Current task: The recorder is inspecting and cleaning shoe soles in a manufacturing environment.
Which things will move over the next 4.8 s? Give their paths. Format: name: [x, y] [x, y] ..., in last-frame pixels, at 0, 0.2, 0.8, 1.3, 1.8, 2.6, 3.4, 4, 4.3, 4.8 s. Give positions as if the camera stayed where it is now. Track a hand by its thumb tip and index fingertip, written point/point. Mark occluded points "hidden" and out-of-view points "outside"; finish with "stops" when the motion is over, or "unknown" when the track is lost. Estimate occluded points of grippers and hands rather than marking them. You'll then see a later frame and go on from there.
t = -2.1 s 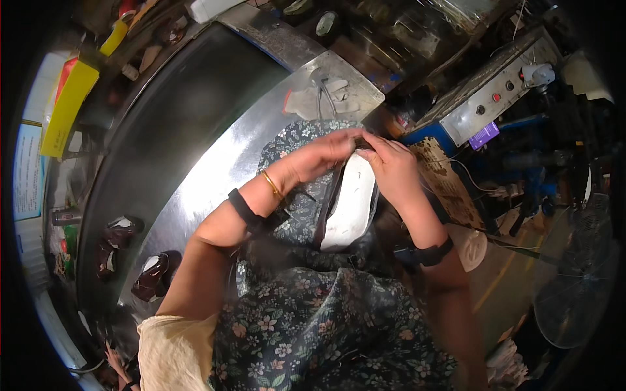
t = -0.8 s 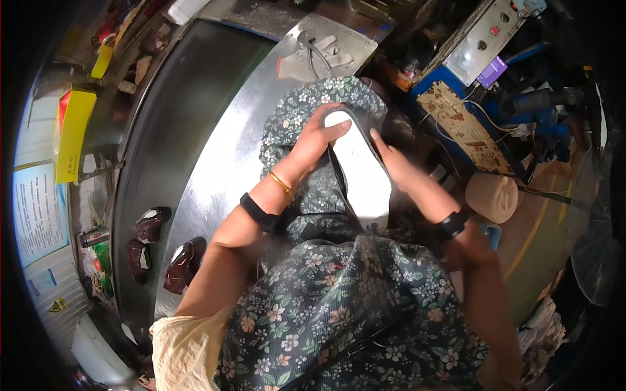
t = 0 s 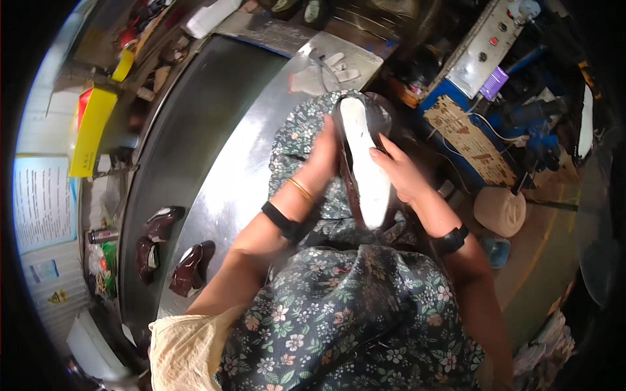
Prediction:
brown leather shoe with white insole: [364, 161] [345, 168] [347, 152] [366, 215] [381, 209] [388, 206] [381, 213] [384, 218] [381, 220] [382, 206]
metal lasting pliers: [323, 68] [323, 68] [323, 68] [323, 68] [318, 67] [452, 188] [428, 203] [423, 232] [429, 210] [437, 193]
left hand: [325, 109]/[345, 115] [337, 115]/[327, 129] [325, 131]/[339, 133] [384, 218]/[388, 209] [391, 210]/[391, 188] [402, 205]/[404, 190] [392, 212]/[400, 187] [412, 213]/[409, 213] [411, 218]/[406, 200] [393, 215]/[394, 205]
right hand: [372, 154]/[369, 138] [352, 149]/[367, 137] [354, 139]/[357, 124] [397, 202]/[398, 193] [317, 92]/[329, 81] [445, 212]/[443, 219] [426, 221]/[431, 220] [422, 255]/[431, 252] [432, 223]/[434, 230] [430, 203]/[430, 212]

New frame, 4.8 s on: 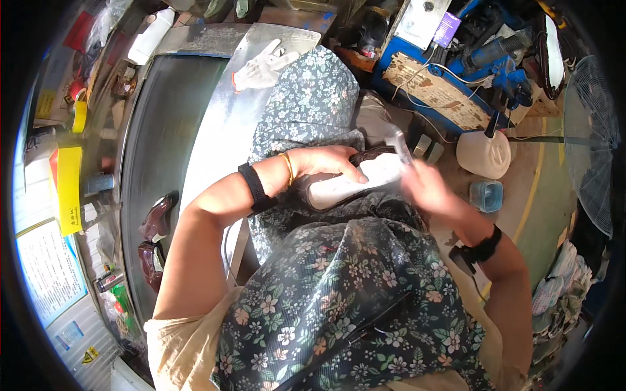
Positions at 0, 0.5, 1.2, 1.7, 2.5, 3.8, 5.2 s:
brown leather shoe with white insole: [352, 178] [249, 108] [217, 138] [217, 138] [217, 132] [561, 40] [558, 31]
brown leather shoe with white insole: [551, 57] [551, 57] [552, 42] [449, 31] [284, 19] [276, 1] [276, 1]
brown leather shoe with white insole: [158, 217] [158, 217] [158, 217] [158, 217] [158, 217] [158, 217] [158, 173]
metal lasting pliers: [403, 152] [311, 48] [286, 58] [272, 65] stops
left hand: [366, 183]/[367, 173] [251, 137]/[235, 114] [278, 173]/[274, 162] [348, 71]/[350, 53] [226, 170]/[209, 155] [298, 173]/[304, 166] [175, 166]/[167, 149]
right hand: [400, 164]/[403, 172] [317, 73]/[316, 66] [539, 52]/[552, 50] [412, 108]/[477, 59] [281, 19]/[290, 7] [553, 62]/[560, 42] [528, 28]/[529, 13]

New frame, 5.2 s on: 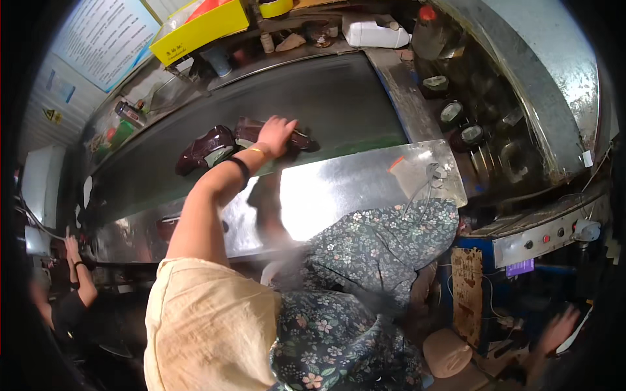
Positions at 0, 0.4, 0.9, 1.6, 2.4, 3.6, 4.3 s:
brown leather shoe with white insole: [277, 137] [399, 203] [418, 316] [421, 296] [415, 285] [398, 265] [396, 273]
left hand: [284, 142]/[295, 123] [346, 227]/[360, 231] [443, 236]/[445, 255] [440, 259]/[448, 243] [435, 248]/[437, 236] [429, 200]/[426, 220] [386, 284]/[392, 251]
right hand: [561, 314]/[572, 306] [452, 195]/[451, 181] [420, 286]/[441, 267] [425, 283]/[425, 274] [420, 271]/[423, 269] [456, 236]/[430, 241] [464, 231]/[431, 223]

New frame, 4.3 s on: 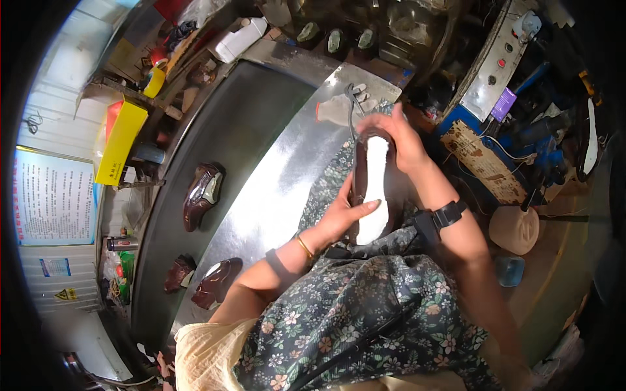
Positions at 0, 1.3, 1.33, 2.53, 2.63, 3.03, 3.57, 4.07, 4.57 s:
brown leather shoe with white insole: [586, 140] [381, 201] [387, 208] [378, 220] [382, 221] [392, 224] [409, 226] [392, 232] [388, 229]
brown leather shoe with white insole: [374, 188] [299, 152] stops
metal lasting pliers: [353, 106] [353, 106] [353, 106] [409, 92] [435, 136] [425, 222] [412, 242] [424, 239] [424, 239]
left hand: [375, 204]/[364, 176] [387, 143]/[394, 157] [398, 153]/[398, 166] [382, 226]/[371, 217] [388, 228]/[373, 217] [399, 232]/[388, 212] [397, 228]/[397, 210] [411, 223]/[396, 223] [415, 221]/[400, 222]
right hand: [394, 107]/[362, 126] [426, 137]/[403, 138] [424, 147]/[406, 147] [412, 114]/[414, 122] [438, 159]/[439, 170] [437, 243]/[432, 250] [423, 266]/[428, 263] [436, 264]/[443, 266] [439, 263]/[440, 268]

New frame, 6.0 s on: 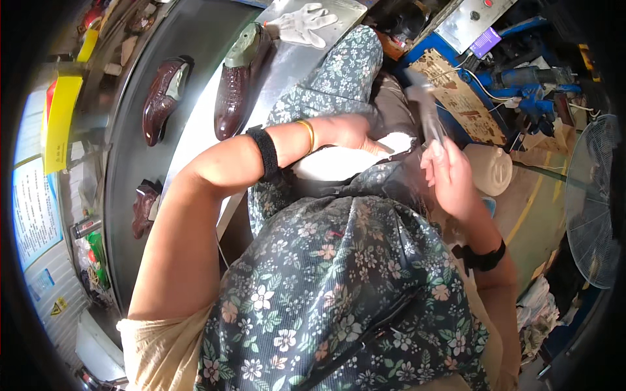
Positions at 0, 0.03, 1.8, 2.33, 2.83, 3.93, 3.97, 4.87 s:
brown leather shoe with white insole: [350, 159] [349, 159] [358, 157] [365, 92] outside stops
brown leather shoe with white insole: [241, 81] [241, 81] [241, 81] [241, 81] [231, 58] hidden [595, 89] [585, 81]
metal lasting pliers: [428, 115] [429, 117] [282, 46] [284, 52] [286, 59] stops
left hand: [387, 160]/[366, 148] [387, 161]/[365, 148] [345, 169]/[333, 166] [283, 86]/[272, 49] [232, 78]/[219, 71] [307, 133]/[306, 115] [309, 134]/[309, 116] [319, 146]/[318, 127]
right hand: [436, 152]/[430, 161] [425, 157]/[423, 166] [300, 68]/[314, 59] [438, 75]/[407, 67] [328, 0]/outside [580, 105]/[594, 96] [579, 105]/[593, 95] [568, 89]/[581, 83]

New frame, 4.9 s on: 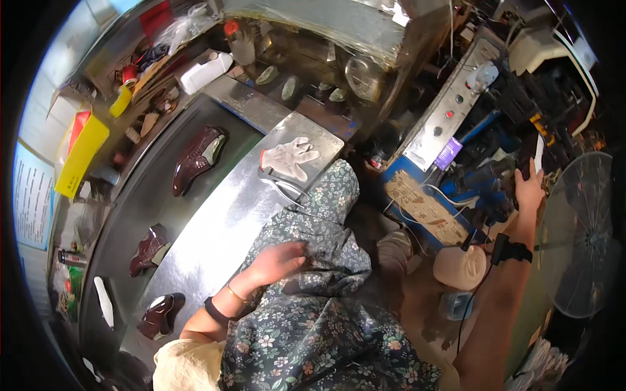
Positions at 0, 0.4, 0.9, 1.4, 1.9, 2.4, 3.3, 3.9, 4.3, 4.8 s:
brown leather shoe with white insole: [532, 156] [535, 141] [541, 156] stops
brown leather shoe with white insole: [199, 158] [199, 158] [200, 146] [290, 221] [329, 260] [322, 239] [334, 239] [307, 233] stops
left hand: [299, 261]/[300, 246] [254, 216]/[248, 205] [198, 173]/[194, 172] [276, 192]/[311, 192] [346, 197]/[360, 205] [329, 200]/[326, 186] [328, 196]/[332, 189] [303, 216]/[294, 207] [302, 171]/[314, 184] [321, 212]/[304, 189]
right hand: [520, 171]/[533, 156] [529, 153]/[538, 140] [457, 172]/[457, 163] [324, 212]/[326, 171] [344, 252]/[348, 221] [359, 214]/[345, 227] [346, 226]/[345, 217] [319, 224]/[332, 210] [345, 169]/[332, 187] [332, 166]/[315, 177]

